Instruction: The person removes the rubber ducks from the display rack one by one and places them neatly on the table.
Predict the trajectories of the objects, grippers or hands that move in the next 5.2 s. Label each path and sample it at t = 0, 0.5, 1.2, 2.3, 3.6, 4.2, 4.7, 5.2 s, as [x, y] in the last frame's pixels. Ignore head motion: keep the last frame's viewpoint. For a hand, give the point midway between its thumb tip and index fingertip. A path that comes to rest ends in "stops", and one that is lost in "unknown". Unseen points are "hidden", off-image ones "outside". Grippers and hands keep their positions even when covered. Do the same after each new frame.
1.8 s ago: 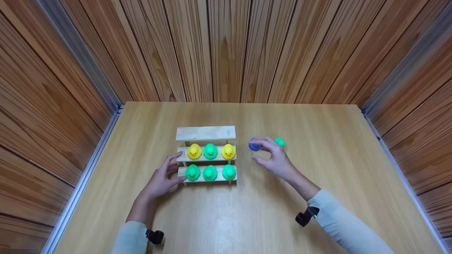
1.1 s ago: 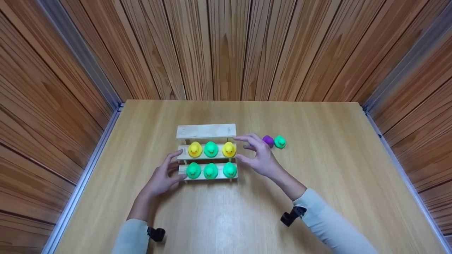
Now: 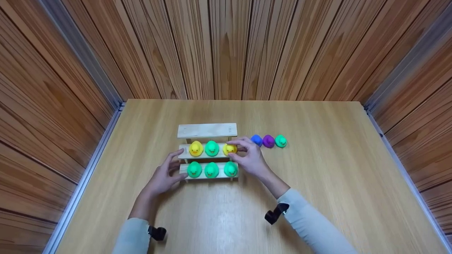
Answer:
yellow rubber duck: [230, 150] [230, 149] [240, 147] [255, 144] [259, 154] stops
right hand: [231, 149] [232, 149] [242, 147] [258, 146] [262, 155] [262, 155] [263, 153] [261, 150]

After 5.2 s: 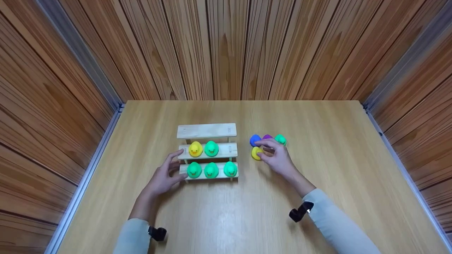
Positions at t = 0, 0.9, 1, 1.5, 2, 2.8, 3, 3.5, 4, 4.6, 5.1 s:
green rubber duck: [211, 149] [211, 149] [211, 149] [211, 149] [211, 149] [211, 149] [211, 149] [211, 149] [211, 150] [218, 152] [226, 151]
right hand: [260, 150] [244, 149] [241, 150] [228, 151] [217, 151] [212, 148] [211, 149] [211, 149] [211, 150] [219, 152] [228, 151]

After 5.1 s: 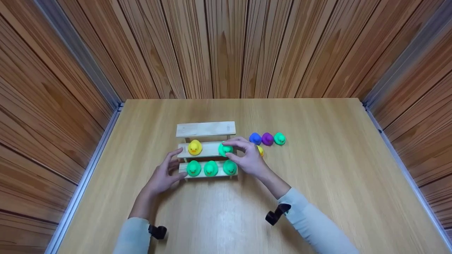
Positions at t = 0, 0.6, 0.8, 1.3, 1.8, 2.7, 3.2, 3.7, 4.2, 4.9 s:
green rubber duck: [225, 150] [239, 149] [245, 148] [257, 148] [268, 149] stops
right hand: [227, 149] [242, 149] [248, 148] [261, 149] [271, 150] [274, 152] [272, 153] [272, 152] [272, 152] [272, 148]

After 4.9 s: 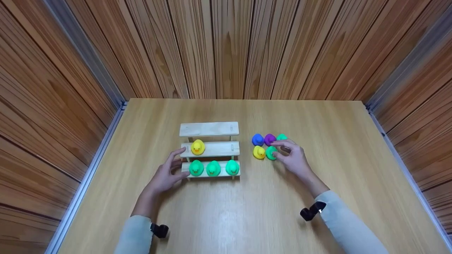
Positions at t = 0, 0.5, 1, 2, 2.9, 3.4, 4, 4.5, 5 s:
right hand: [275, 149] [267, 148] [254, 149] [225, 150] [202, 148] [198, 146] stops

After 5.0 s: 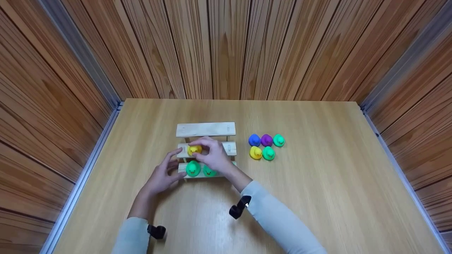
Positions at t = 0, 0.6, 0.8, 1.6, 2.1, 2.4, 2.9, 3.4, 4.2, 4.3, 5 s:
yellow rubber duck: [195, 150] [202, 151] [205, 152] [226, 153] [241, 152] [249, 150] [263, 150] [276, 152] [282, 151] stops
right hand: [193, 150] [201, 151] [205, 153] [226, 153] [242, 151] [251, 148] [265, 149] [277, 151] [284, 151] stops

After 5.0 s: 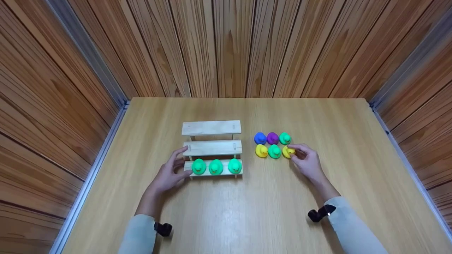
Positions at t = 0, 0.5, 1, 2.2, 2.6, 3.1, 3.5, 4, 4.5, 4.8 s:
right hand: [293, 151] [292, 151] [291, 150] [291, 147] [286, 147] [272, 150] [263, 152] [252, 157] [244, 161] [241, 163]

